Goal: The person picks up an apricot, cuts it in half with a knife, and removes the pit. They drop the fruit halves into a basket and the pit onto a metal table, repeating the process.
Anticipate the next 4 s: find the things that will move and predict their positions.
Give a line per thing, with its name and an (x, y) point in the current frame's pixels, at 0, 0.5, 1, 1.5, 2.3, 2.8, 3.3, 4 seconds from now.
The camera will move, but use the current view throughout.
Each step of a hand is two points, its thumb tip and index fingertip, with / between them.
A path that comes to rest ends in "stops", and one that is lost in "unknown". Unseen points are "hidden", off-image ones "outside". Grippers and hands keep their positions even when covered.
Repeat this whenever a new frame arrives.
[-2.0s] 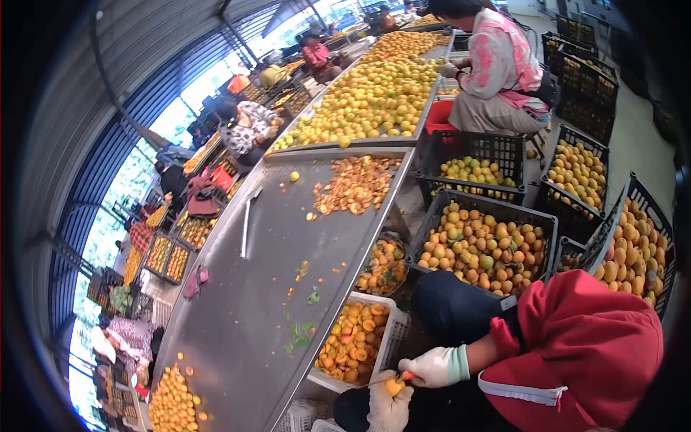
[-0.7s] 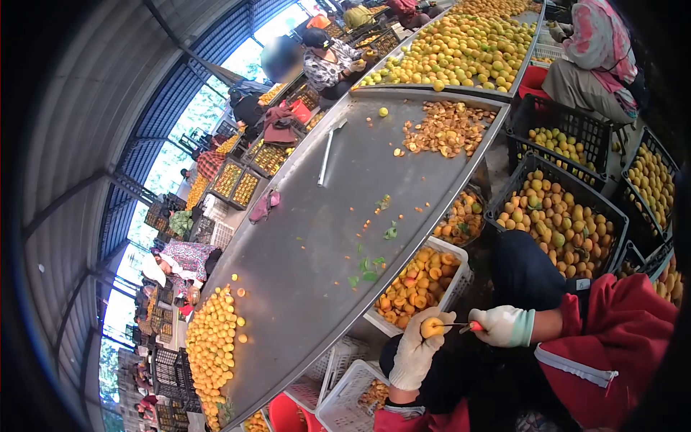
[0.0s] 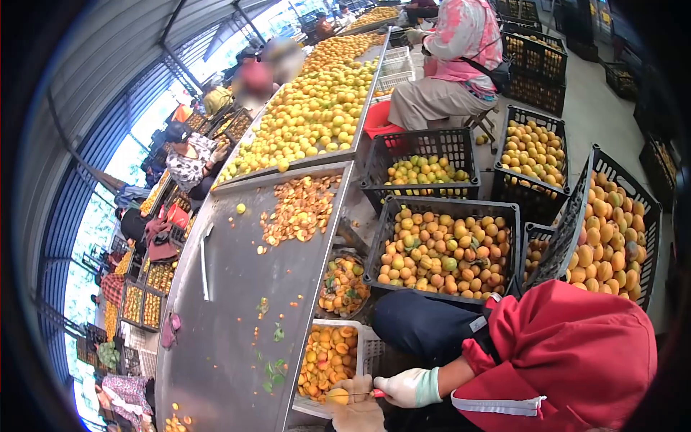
red-handled curved knife: (373, 393) (372, 388) (377, 386) (365, 393) (363, 386) (353, 383) (360, 350) (347, 339)
yellow-orange apricot: (338, 396) (342, 397) (344, 392) (353, 404) (353, 403) (363, 409) (374, 399) (383, 394)
left hand: (331, 403)/(338, 386) (341, 397)/(343, 388) (330, 404)/(356, 373) (349, 409)/(357, 391) (351, 406)/(329, 390) (341, 402)/(352, 383) (364, 402)/(375, 384) (361, 391)/(375, 382)
right hand: (384, 399)/(386, 395) (385, 389)/(390, 386) (384, 393)/(383, 381) (368, 411)/(344, 389) (359, 401)/(353, 401) (348, 397)/(353, 401) (335, 357)/(355, 372) (329, 353)/(350, 367)

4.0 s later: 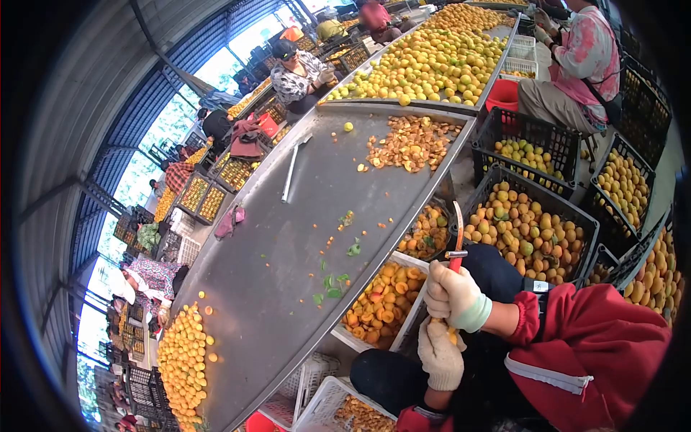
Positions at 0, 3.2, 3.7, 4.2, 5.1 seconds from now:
red-handled curved knife: (456, 258) hidden hidden (430, 312) (433, 332)

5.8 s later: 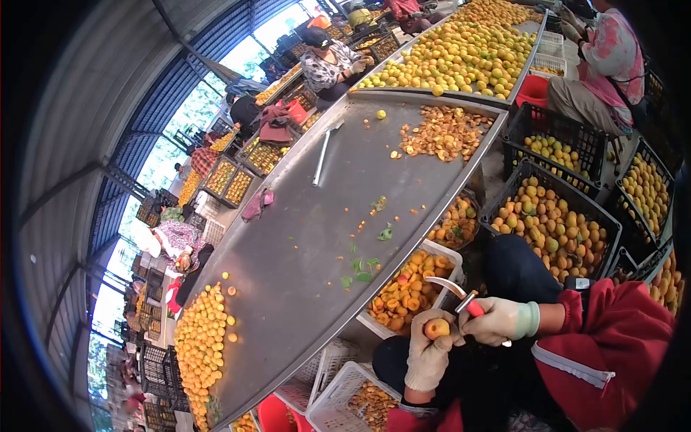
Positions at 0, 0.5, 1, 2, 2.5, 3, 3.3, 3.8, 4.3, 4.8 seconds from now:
red-handled curved knife: (470, 303) (472, 322) (468, 330) (464, 328) (460, 321) (466, 321) (462, 322) (472, 306) (473, 309) (478, 300)
red-blushed apricot: (436, 329) (424, 333) (424, 333) (430, 323) (429, 316) (441, 313) (448, 311) (450, 324) (456, 317) (462, 311)
left hand: (452, 340)/(445, 316) (420, 341)/(428, 317) (424, 345)/(425, 316) (424, 333)/(439, 307) (435, 323)/(436, 306) (421, 321)/(428, 311) (445, 311)/(454, 296) (455, 337)/(443, 298) (449, 309)/(453, 296) (463, 313)/(452, 292)
right hand: (466, 331)/(469, 334) (472, 334)/(475, 326) (473, 338)/(474, 329) (468, 337)/(469, 325) (467, 331)/(468, 321) (470, 320)/(476, 330) (462, 329)/(463, 320) (464, 328)/(452, 307) (464, 329)/(452, 306) (467, 314)/(456, 312)

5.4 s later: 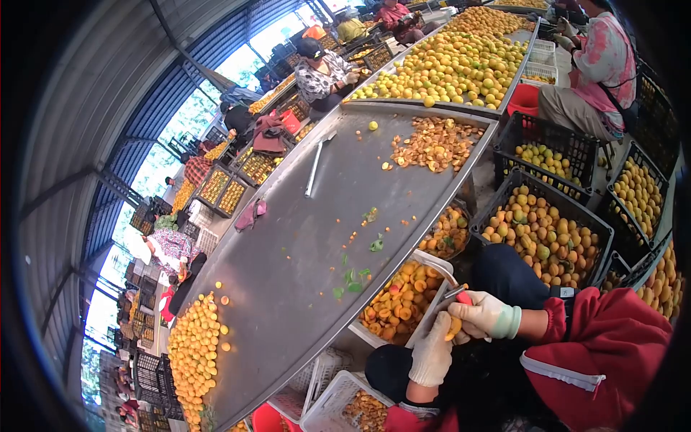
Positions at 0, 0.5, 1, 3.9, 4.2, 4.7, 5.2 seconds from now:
red-handled curved knife: (459, 294) (499, 256) (493, 246) (564, 226) (547, 222) (466, 292) (463, 315)
red-blushed apricot: (452, 327) (467, 319) (471, 317) hidden hidden hidden hidden
yellow-orange apricot: hidden hidden hidden hidden hidden (451, 301) (444, 329)
left hand: (442, 314)/(451, 307) (458, 312)/(467, 306) (461, 311)/(467, 305) (420, 305)/(416, 302) (429, 306)/(428, 296) (445, 302)/(457, 288) (460, 333)/(446, 313)
right hand: (451, 306)/(453, 319) (477, 253)/(481, 275) (469, 256)/(481, 273) (558, 235)/(564, 239) (539, 226)/(545, 233) (462, 308)/(451, 282) (464, 325)/(462, 316)

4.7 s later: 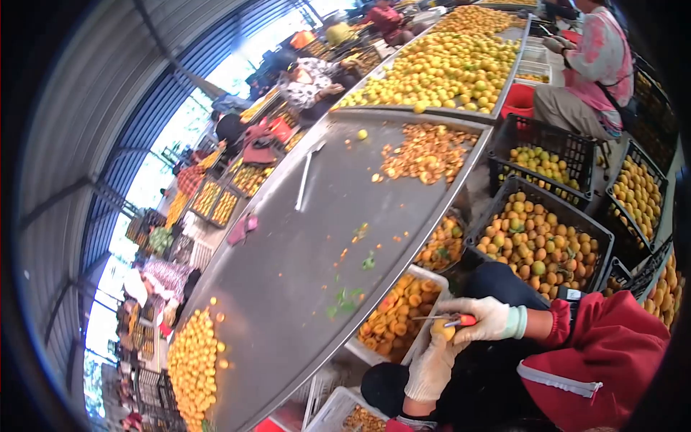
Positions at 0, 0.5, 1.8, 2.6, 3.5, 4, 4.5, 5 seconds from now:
red-handled curved knife: (459, 321) (456, 344) (451, 358) (453, 350) (451, 359) (447, 358) (448, 352) (456, 360)
yellow-orange apricot: (443, 330) (436, 358) (430, 368) (417, 358) (416, 355) (415, 357) (413, 353) (419, 350)
left hand: (436, 333)/(450, 316) (452, 362)/(438, 342) (452, 370)/(429, 354) (419, 358)/(420, 347) (430, 359)/(415, 344) (409, 360)/(423, 342) (400, 353)/(416, 337) (405, 351)/(427, 338)
right hand: (455, 338)/(443, 310) (456, 354)/(454, 344) (452, 364)/(448, 351) (453, 364)/(459, 358) (451, 372)/(461, 361) (447, 373)/(455, 362) stops

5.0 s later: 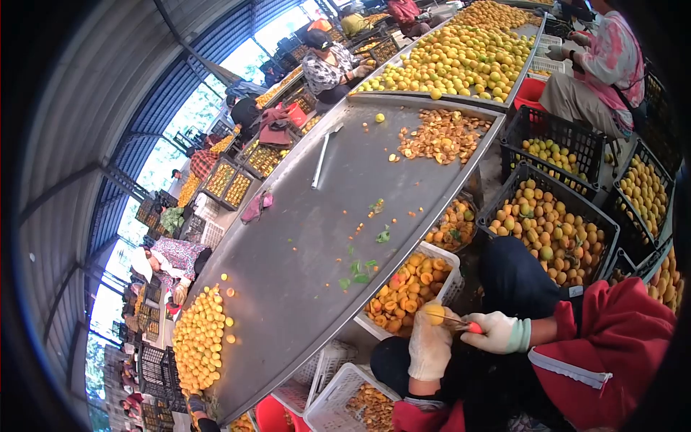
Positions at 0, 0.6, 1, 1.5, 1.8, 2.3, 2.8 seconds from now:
red-handled curved knife: (469, 326) (462, 320) (467, 301) (472, 278) (498, 255) (494, 249) (486, 258)
yellow-orange apricot: (434, 314) (452, 319) (454, 312) (453, 320) (469, 318) (475, 320) (470, 325)
left hand: (421, 314)/(442, 303) (453, 314)/(450, 306) (453, 321)/(442, 298) (441, 313)/(459, 304) (466, 312)/(473, 305) (468, 311)/(475, 308) (458, 307)/(470, 312)
right hand: (464, 337)/(468, 326) (454, 340)/(446, 312) (459, 317)/(450, 318) (462, 286)/(455, 288) (475, 257)/(482, 277) (473, 256)/(483, 280) (466, 268)/(475, 288)

